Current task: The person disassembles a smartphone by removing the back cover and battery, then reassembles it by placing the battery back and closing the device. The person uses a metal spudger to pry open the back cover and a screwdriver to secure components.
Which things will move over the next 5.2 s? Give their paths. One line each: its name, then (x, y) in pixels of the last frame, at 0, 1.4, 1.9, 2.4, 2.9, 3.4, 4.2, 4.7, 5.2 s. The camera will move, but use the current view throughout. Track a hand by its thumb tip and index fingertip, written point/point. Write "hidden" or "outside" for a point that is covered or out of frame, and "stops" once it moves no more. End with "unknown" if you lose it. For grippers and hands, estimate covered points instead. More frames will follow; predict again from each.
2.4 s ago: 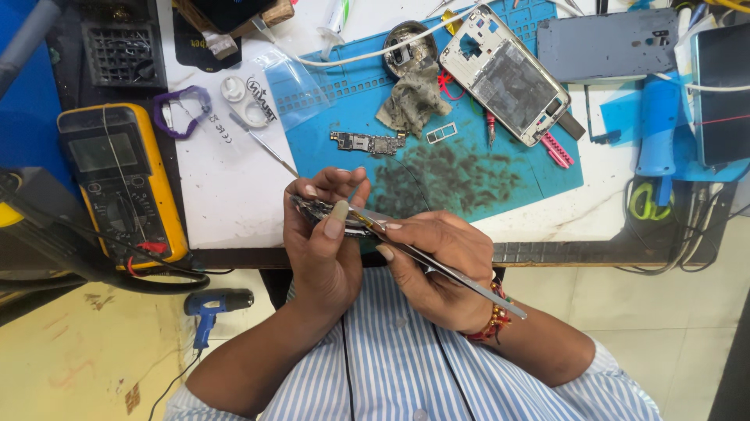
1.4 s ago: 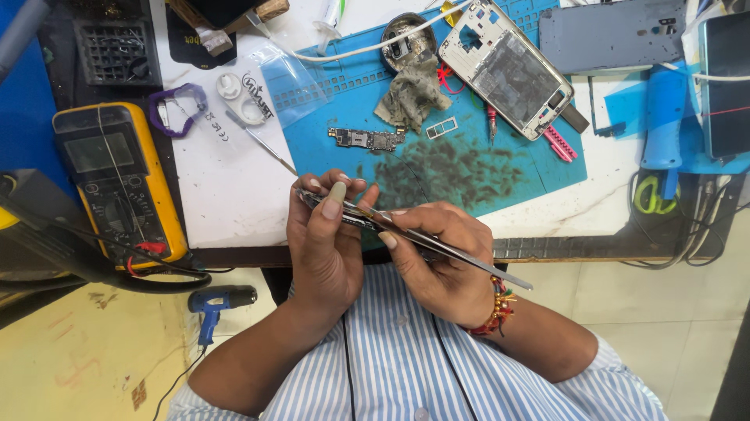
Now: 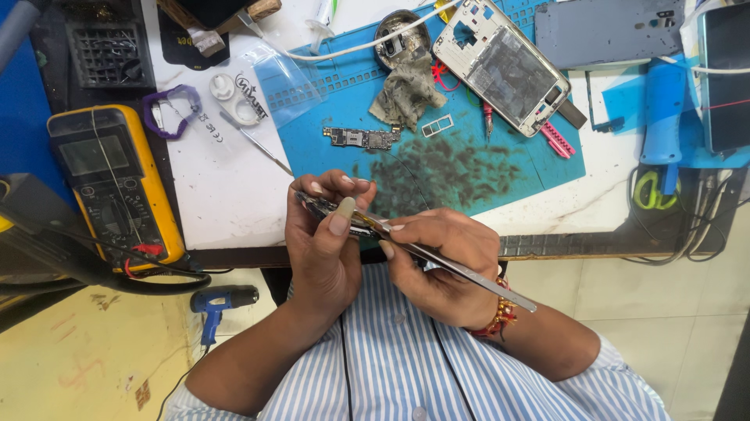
smartphone with exposed battery: (357, 222) (361, 235) (359, 236) (356, 229) (357, 227) (357, 230) (344, 241) (373, 224) (380, 208)
metal tweezers: (463, 271) (450, 319) (454, 314) (454, 280) (453, 275) (457, 277) (367, 274) (390, 270) (396, 253)
left hand: (344, 213)/(321, 187) (337, 237)/(314, 204) (338, 240)/(313, 206) (351, 215)/(316, 198) (350, 212)/(315, 194) (348, 214)/(315, 194) (297, 245)/(298, 200) (345, 285)/(319, 220) (349, 230)/(357, 218)
right hand: (388, 247)/(397, 232) (384, 267)/(387, 255) (383, 265)/(391, 258) (384, 250)/(392, 239) (383, 245)/(391, 234) (389, 246)/(397, 235) (381, 268)/(365, 239) (416, 248)/(392, 231) (419, 229)/(395, 214)

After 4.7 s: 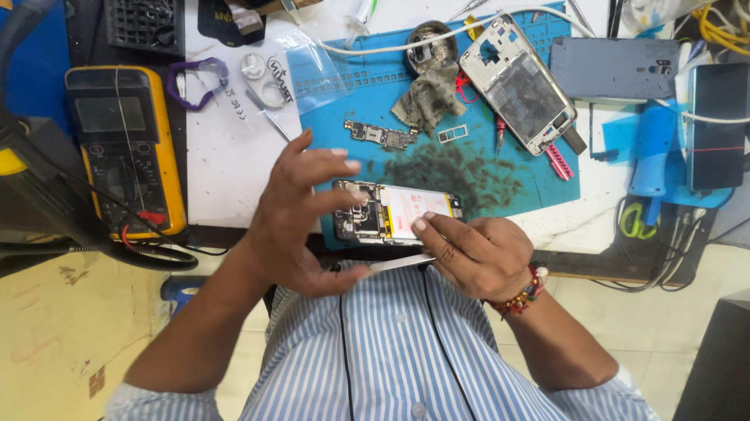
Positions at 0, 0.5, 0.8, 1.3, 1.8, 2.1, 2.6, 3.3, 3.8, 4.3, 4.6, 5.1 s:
smartphone with exposed battery: (396, 214) (404, 201) (407, 200) stops
white phone midframe cover: (518, 85) (518, 85) (518, 85) (518, 85) (518, 85) (518, 85) (518, 85) (518, 85) (518, 85) (526, 83) (532, 86) (508, 111)
metal tweezers: (408, 261) (413, 246) (421, 243) (427, 240) (427, 236) (428, 239) (430, 243) (435, 254) (467, 234) (524, 160) (541, 173) (550, 209)
left hand: (365, 269)/(356, 199) (370, 217)/(381, 206) (372, 219)/(382, 204) (373, 224)/(379, 200) (378, 225)/(377, 207) (380, 228)/(382, 207) (354, 231)/(378, 203) (361, 233)/(374, 193) (376, 238)/(375, 204) (364, 201)/(363, 181) (361, 200)/(360, 182) (359, 202)/(357, 179)
right hand: (433, 243)/(417, 222) (437, 226)/(418, 207) (433, 234)/(427, 208) (429, 232)/(433, 207) (432, 229)/(428, 202) (426, 237)/(429, 205) (429, 236)/(429, 205) (430, 235)/(432, 213) (490, 188)/(501, 168) (530, 147)/(539, 139) (555, 145)/(560, 145) (551, 163)/(561, 161)

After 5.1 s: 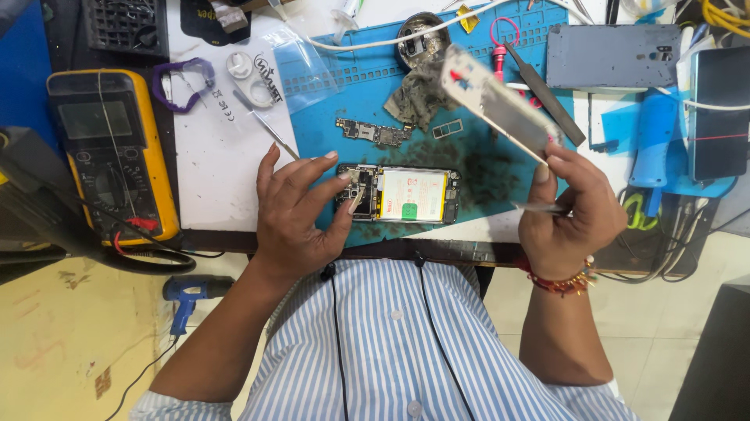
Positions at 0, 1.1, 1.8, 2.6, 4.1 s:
white phone midframe cover: (500, 105) (393, 194) (392, 194) (394, 198) (403, 193)
metal tweezers: (544, 208) (461, 166) (488, 147) stops
left hand: (348, 203)/(344, 180) (365, 228)/(350, 169) (361, 227)/(355, 160) (363, 239)/(359, 168) (356, 227)/(353, 164)
right hand: (545, 160)/(555, 158) (453, 174)/(461, 168) (414, 231)/(425, 172) (401, 230)/(405, 169) (441, 228)/(451, 177)

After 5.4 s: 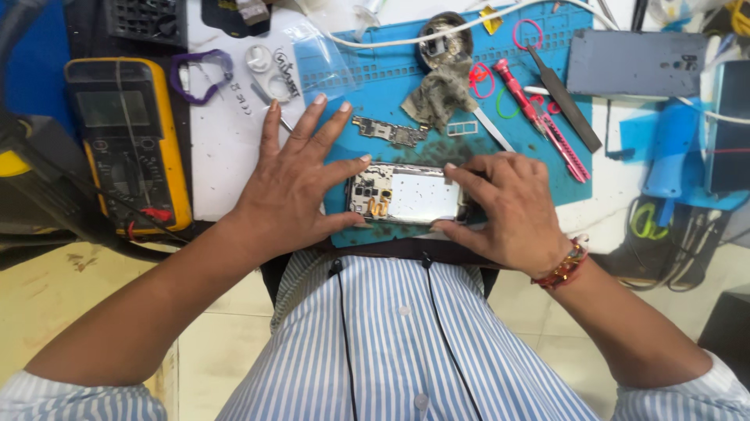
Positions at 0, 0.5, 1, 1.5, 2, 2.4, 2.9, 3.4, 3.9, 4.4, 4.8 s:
smartphone with exposed battery: (407, 195) (408, 193) (410, 194) (431, 185) (433, 178) (443, 188) (440, 185) (461, 194) (433, 198) (438, 202) (431, 194)
white phone midframe cover: (407, 193) (408, 191) (410, 192) (431, 180) (437, 159) (466, 173) (461, 146) (462, 189) (433, 196) (439, 200) (431, 192)
left hand: (364, 226)/(363, 163) (373, 231)/(376, 167) (381, 224)/(378, 164) (399, 188)/(426, 180) (395, 176)/(408, 153) (442, 212)/(458, 147) (430, 155)/(441, 125) (437, 205)/(448, 179) (424, 212)/(437, 187) (397, 213)/(403, 176) (391, 198)/(394, 183)
right hand: (439, 228)/(447, 170) (443, 237)/(462, 176) (441, 217)/(433, 188) (446, 200)/(443, 184) (485, 179)/(490, 150) (480, 199)/(483, 168) (471, 175)/(479, 141) (483, 215)/(521, 161) (452, 212)/(449, 179) (474, 218)/(483, 204) (480, 209)/(499, 178)

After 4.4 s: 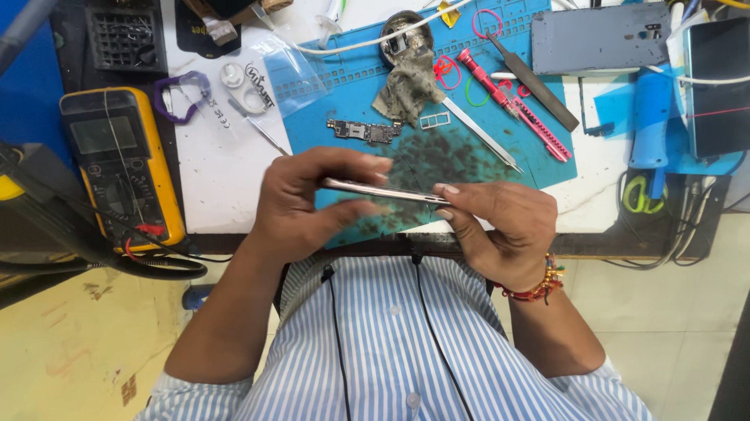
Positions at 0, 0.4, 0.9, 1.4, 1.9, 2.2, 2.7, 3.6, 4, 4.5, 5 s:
smartphone with exposed battery: (404, 195) (400, 188) (393, 185) (506, 180) (413, 184) (408, 182) stops
white phone midframe cover: (404, 193) (400, 186) (393, 171) (509, 151) (413, 182) (408, 181) stops
left hand: (365, 210)/(365, 172) (361, 196)/(361, 181) (347, 187)/(340, 168) (335, 177)/(337, 133) (325, 175)/(322, 154) (340, 199)/(335, 186) (357, 230)/(363, 219) stops
right hand: (443, 207)/(449, 193) (451, 199)/(465, 165) (443, 200)/(448, 177) (485, 187)/(509, 161) (405, 215)/(408, 185) (405, 201)/(410, 181) (376, 208)/(386, 179) (384, 197)/(391, 173) (377, 202)/(384, 172) stops

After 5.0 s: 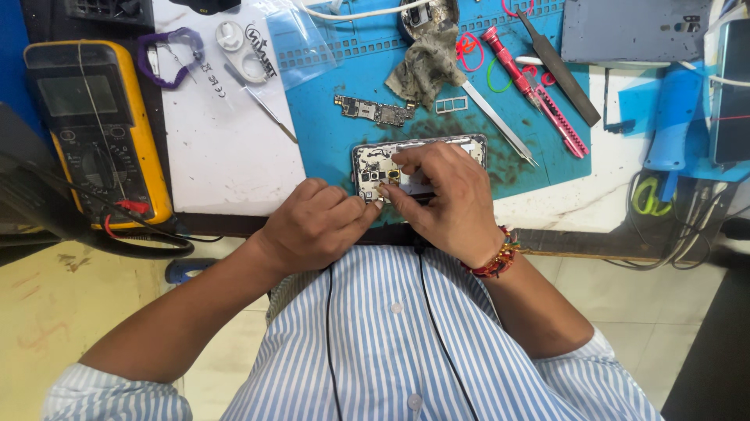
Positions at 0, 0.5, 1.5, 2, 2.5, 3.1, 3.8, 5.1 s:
red precision screwdriver: (511, 68) (511, 68) (507, 64) (584, 78) (485, 119) (432, 131) (444, 164) (469, 2)
left hand: (362, 217)/(372, 204) (360, 217)/(375, 205) (381, 205)/(367, 141) (377, 199)/(348, 123) (331, 148)/(338, 116) (364, 160)/(360, 128) (383, 176)/(376, 156) (363, 156)/(365, 142)
right hand: (386, 190)/(400, 162) (387, 190)/(400, 162) (513, 82)/(517, 75) (585, 73)/(576, 73) (467, 131)/(544, 86) (424, 133)/(465, 106) (436, 173)/(485, 147) (426, 18)/(444, 21)

